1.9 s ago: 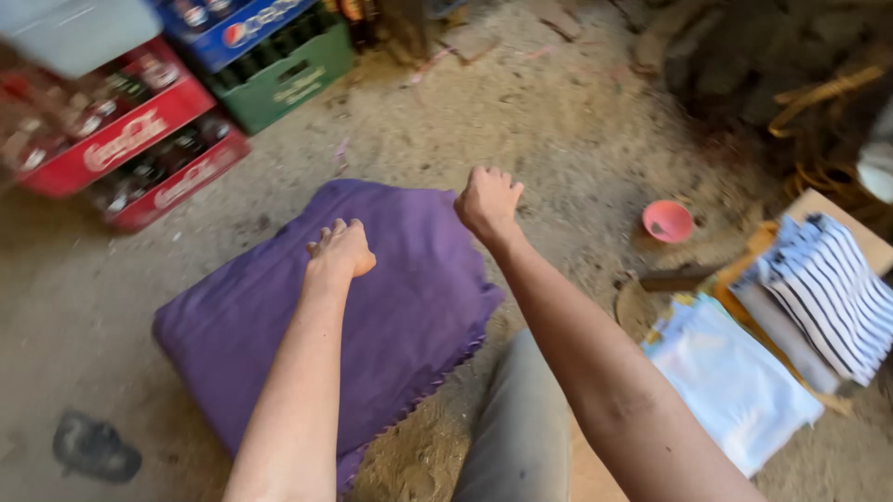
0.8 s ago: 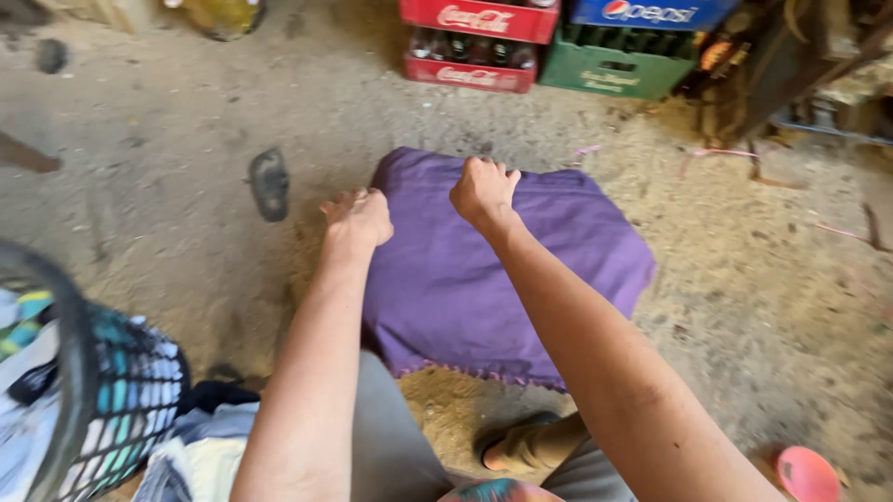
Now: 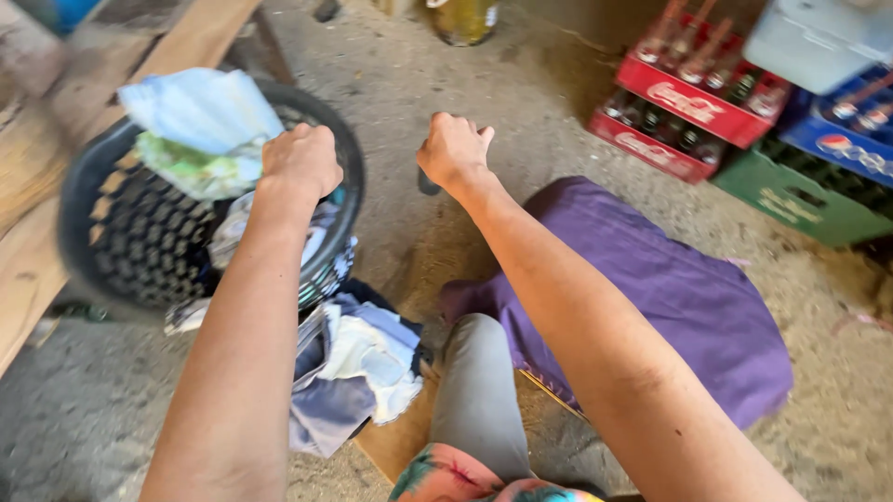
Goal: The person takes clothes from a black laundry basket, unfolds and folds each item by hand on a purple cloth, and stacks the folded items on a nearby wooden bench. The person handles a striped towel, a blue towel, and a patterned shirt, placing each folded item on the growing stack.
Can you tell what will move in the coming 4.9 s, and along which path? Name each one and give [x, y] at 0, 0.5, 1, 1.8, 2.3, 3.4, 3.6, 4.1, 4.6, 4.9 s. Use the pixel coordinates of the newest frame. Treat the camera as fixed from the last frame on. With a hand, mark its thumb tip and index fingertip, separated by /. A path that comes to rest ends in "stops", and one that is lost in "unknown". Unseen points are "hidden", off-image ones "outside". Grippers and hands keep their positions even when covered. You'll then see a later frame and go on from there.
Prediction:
light blue striped towel: [202, 112] [202, 112] [203, 106] [202, 104] [275, 115] [329, 78] [354, 91] [398, 84] [430, 119] [508, 165]
left hand: [324, 164]/[320, 159] [232, 211]/[226, 204] [241, 194]/[235, 175] [267, 107]/[265, 109] [286, 100]/[294, 106] [273, 79]/[276, 59] [357, 70]/[378, 58] [358, 104]/[352, 99] [422, 34]/[438, 27] [527, 85]/[512, 81]
right hand: [435, 148]/[434, 146] [329, 159]/[330, 168] [276, 159]/[272, 152] [301, 155]/[299, 149] [280, 116]/[301, 64] [377, 51]/[387, 62] [341, 115]/[354, 56] [439, 58]/[437, 39] [446, 111]/[448, 76] [534, 80]/[530, 62]

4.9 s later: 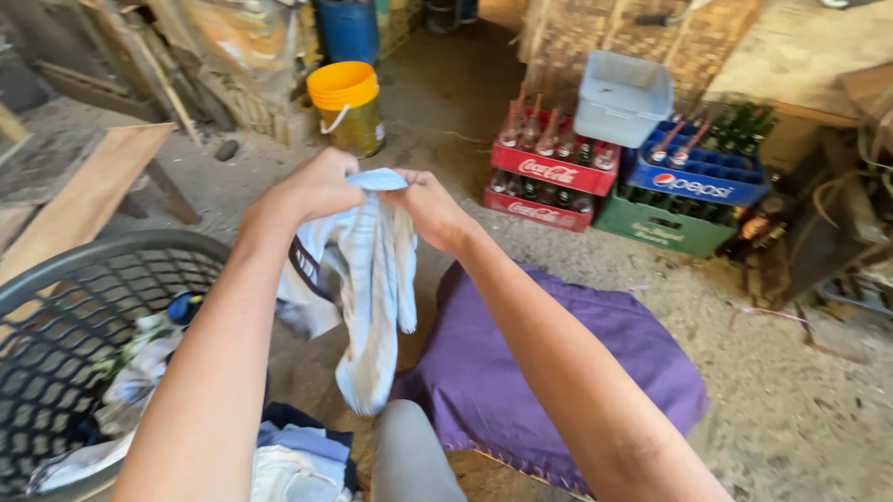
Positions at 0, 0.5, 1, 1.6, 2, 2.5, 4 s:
light blue striped towel: [366, 265] [467, 255] [548, 272] [584, 306] [582, 303] [589, 293] [576, 279]
left hand: [363, 201]/[356, 199] [440, 198]/[439, 201] [507, 226]/[508, 225] [599, 235]/[600, 225] [595, 276]/[580, 263] [612, 254]/[608, 232] [486, 200]/[475, 201]
right hand: [371, 195]/[364, 183] [499, 203]/[494, 189] [573, 189]/[571, 189] [592, 239]/[590, 230] [594, 261]/[595, 247] [601, 241]/[603, 241] [702, 275]/[699, 253]

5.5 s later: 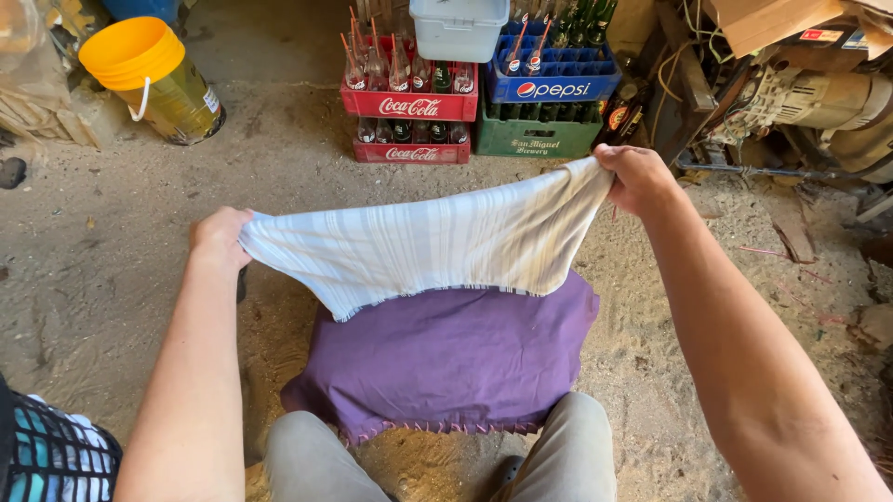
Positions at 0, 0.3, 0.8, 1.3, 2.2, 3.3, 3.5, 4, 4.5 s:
light blue striped towel: [426, 244] [420, 244] [421, 249] [426, 259] [437, 251] [411, 307] [415, 290] [408, 246] [443, 236]
left hand: [262, 209]/[250, 211] [212, 220]/[209, 215] [365, 154]/[353, 143] [352, 154]/[338, 140] [233, 244]/[226, 246] [270, 186]/[271, 177] [384, 169]/[389, 163] [411, 156]/[399, 154] [413, 268]/[425, 254]
right hand: [598, 148]/[598, 150] [592, 166]/[598, 157] [509, 194]/[495, 163] [492, 215]/[476, 210] [605, 165]/[605, 162] [526, 274]/[503, 280] [438, 216]/[419, 216] [406, 182]/[397, 175] [465, 130]/[455, 132]

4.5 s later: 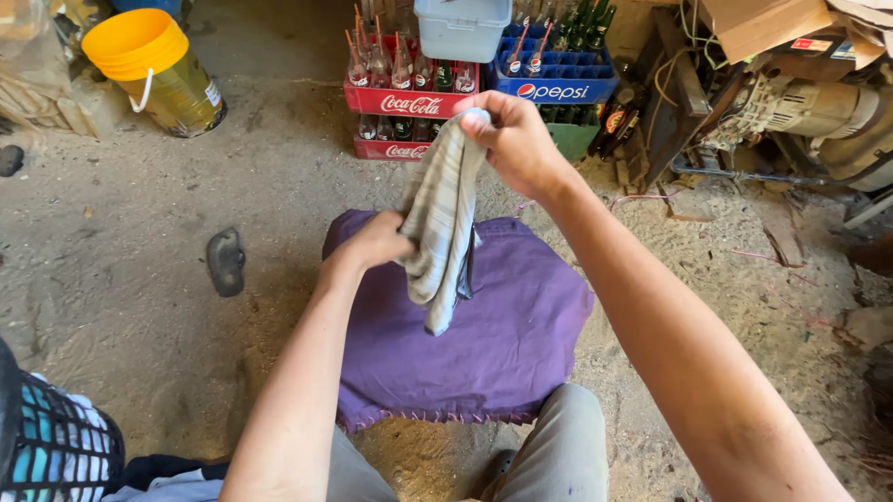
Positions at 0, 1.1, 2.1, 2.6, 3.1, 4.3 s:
light blue striped towel: [442, 223] [430, 232] [432, 206] [439, 258] [433, 279] [436, 272]
left hand: [411, 256]/[423, 243] [353, 191]/[337, 190] [347, 167]/[358, 160] [373, 296]/[376, 289] [367, 301]/[373, 294] [382, 249]/[378, 246]
right hand: [466, 118]/[457, 119] [515, 200]/[512, 190] [515, 170]/[517, 161] [519, 286]/[515, 278] [491, 276]/[491, 277] [474, 245]/[481, 247]

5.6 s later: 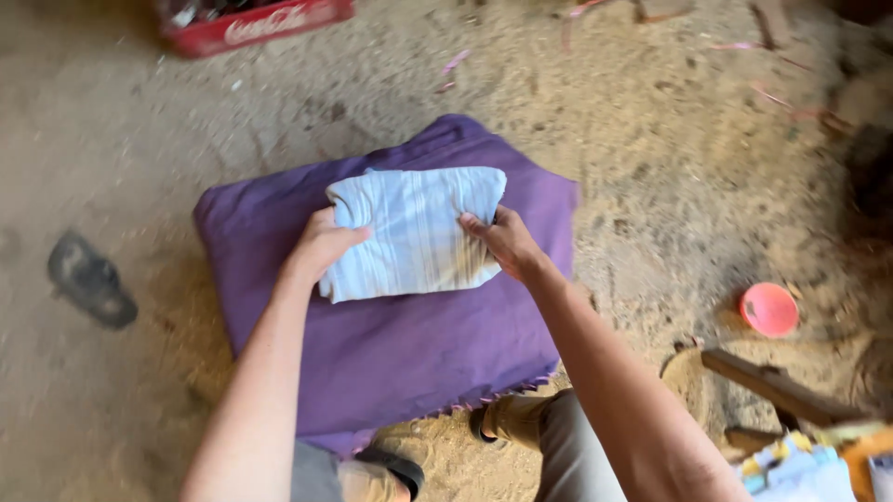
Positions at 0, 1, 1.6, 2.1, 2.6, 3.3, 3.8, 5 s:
light blue striped towel: [414, 231] [812, 424] outside outside outside outside outside hidden
left hand: [376, 231]/[362, 219] [737, 337]/[723, 295] [817, 470]/[826, 414] [850, 490]/[844, 457] outside/[828, 452] [742, 445]/[741, 402] [565, 297]/[558, 261] [58, 396]/[36, 368]
right hand: [455, 213]/[464, 219] [832, 422]/[821, 414] outside outside outside outside [718, 385]/[725, 375] [256, 265]/[255, 234]

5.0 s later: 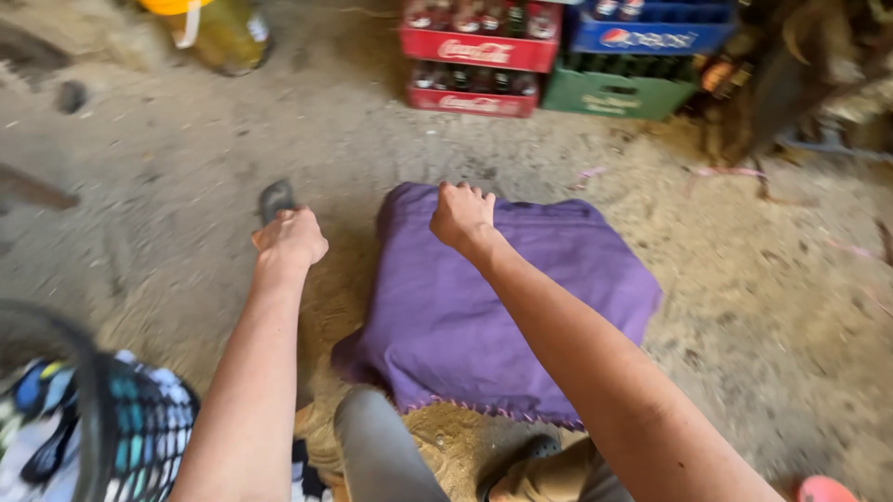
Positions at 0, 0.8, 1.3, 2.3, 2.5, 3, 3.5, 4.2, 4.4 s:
blue and gray patterned shirt with dark trim: [49, 397] [49, 397] [49, 397] [92, 404] [76, 421] [59, 366] [10, 404] [150, 260] [225, 249]
left hand: [309, 236]/[299, 219] [77, 344]/[32, 334] [10, 463]/outside [78, 414]/[89, 401] [12, 411]/[26, 383] outside/[3, 385] outside [121, 367]/[130, 328] [149, 264]/[153, 244]
right hand: [442, 216]/[446, 200] [161, 321]/[161, 271] [56, 399]/[57, 359] [103, 409]/[70, 376] [35, 419]/[47, 387] outside/[43, 306] outside [142, 180]/[133, 166] [323, 160]/[333, 143]

